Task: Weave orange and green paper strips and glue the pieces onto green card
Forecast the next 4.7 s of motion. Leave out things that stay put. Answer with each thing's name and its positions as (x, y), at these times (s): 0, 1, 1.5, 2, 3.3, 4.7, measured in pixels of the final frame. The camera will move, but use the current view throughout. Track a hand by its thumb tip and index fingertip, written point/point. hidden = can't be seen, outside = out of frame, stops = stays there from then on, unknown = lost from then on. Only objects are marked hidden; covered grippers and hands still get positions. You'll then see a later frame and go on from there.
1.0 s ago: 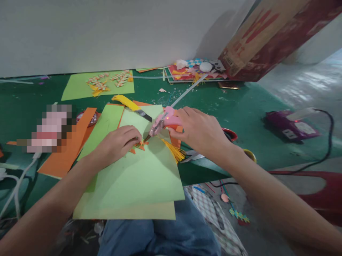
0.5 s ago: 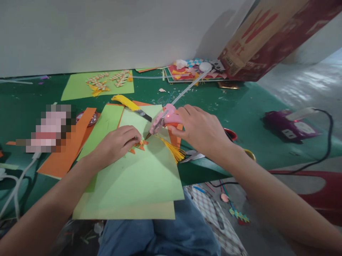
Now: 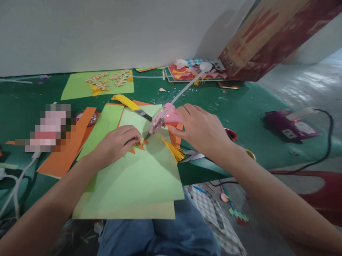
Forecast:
pink hot glue gun: (167, 115) (167, 115) (168, 116) (168, 116) (165, 114) (210, 97)
right hand: (172, 125)/(178, 121) (174, 124)/(178, 119) (173, 127)/(177, 120) (175, 126)/(177, 120) (171, 123)/(175, 118) (208, 100)/(213, 108)

